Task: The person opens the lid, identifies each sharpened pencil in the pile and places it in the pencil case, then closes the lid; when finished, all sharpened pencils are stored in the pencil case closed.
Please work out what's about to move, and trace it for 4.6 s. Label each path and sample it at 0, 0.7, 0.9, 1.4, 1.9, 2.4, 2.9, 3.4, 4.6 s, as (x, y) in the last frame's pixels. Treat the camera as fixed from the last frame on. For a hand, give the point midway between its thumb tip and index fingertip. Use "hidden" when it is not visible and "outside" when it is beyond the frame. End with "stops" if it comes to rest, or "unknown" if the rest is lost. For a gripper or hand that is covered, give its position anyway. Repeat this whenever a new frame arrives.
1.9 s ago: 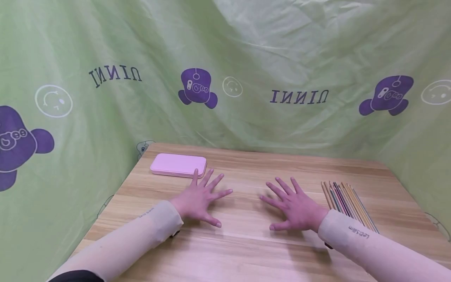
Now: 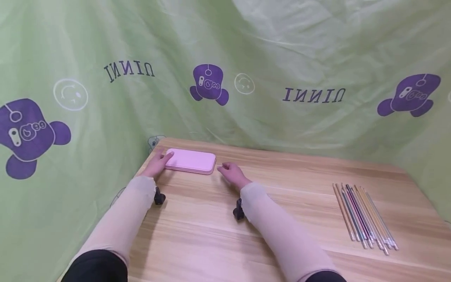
pink pencil case: (190, 161) (218, 173) (224, 178) (248, 187) (254, 189) (260, 192) (261, 187) (261, 190) (264, 188)
left hand: (166, 150) (194, 169) (200, 173) (223, 186) (233, 185) (239, 189) (239, 184) (239, 187) (240, 199)
right hand: (220, 166) (244, 177) (252, 181) (278, 192) (284, 195) (268, 201) (263, 189) (265, 192) (273, 167)

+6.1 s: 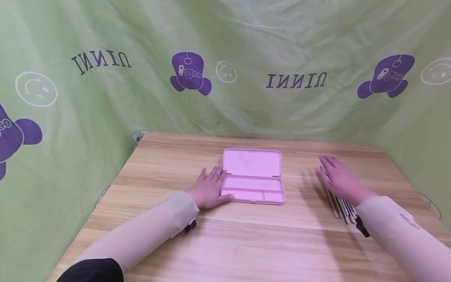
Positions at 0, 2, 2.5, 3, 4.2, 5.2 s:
teal pencil: hidden hidden hidden (342, 171) (260, 174) (256, 185)

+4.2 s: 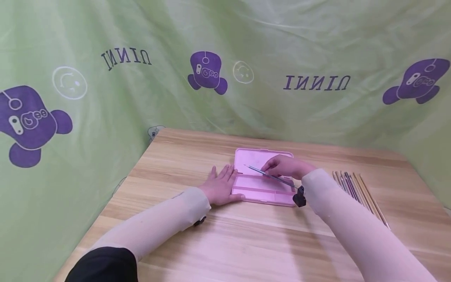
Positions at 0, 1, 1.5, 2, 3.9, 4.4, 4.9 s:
teal pencil: (272, 176) (266, 186) stops
tan wooden pencil: hidden hidden hidden hidden (374, 201) (371, 195) (367, 190)
right hand: (265, 175) (270, 179) (294, 185) (295, 185) unknown

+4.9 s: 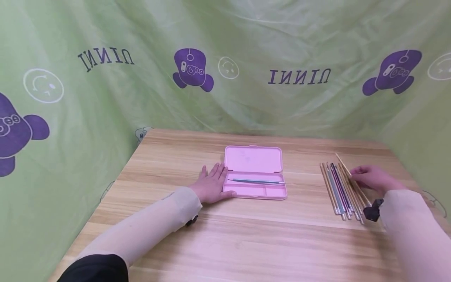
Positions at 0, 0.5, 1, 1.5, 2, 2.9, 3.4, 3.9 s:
tan wooden pencil: (354, 181) (309, 170) (286, 172) (281, 176) (266, 172) (256, 177) (255, 183) hidden
right hand: (353, 179) (308, 170) (284, 172) (279, 175) (263, 174) (254, 179) (258, 176) (287, 165)

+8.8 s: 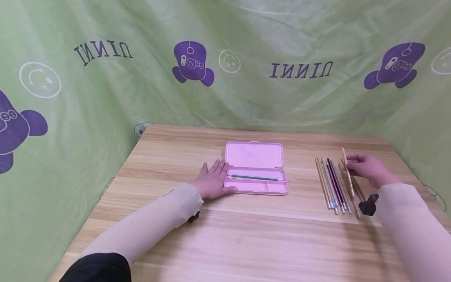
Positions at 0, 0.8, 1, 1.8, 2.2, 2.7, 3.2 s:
tan wooden pencil: (349, 174) (317, 153) (300, 155) (263, 165) (260, 169) (255, 173) (255, 173)
right hand: (350, 163) (315, 142) (299, 146) (259, 160) (252, 168) (253, 168) (273, 162)

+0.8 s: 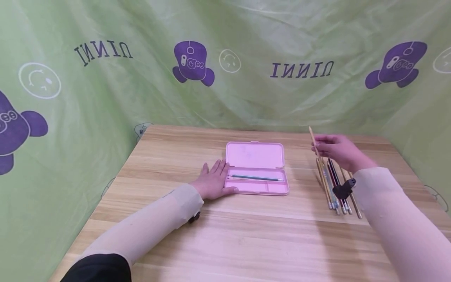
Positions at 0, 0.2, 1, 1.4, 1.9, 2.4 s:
tan wooden pencil: (318, 153) (301, 155) (263, 165) (260, 169) (256, 173) (256, 173)
right hand: (316, 142) (300, 146) (259, 160) (253, 168) (253, 169) (274, 162)

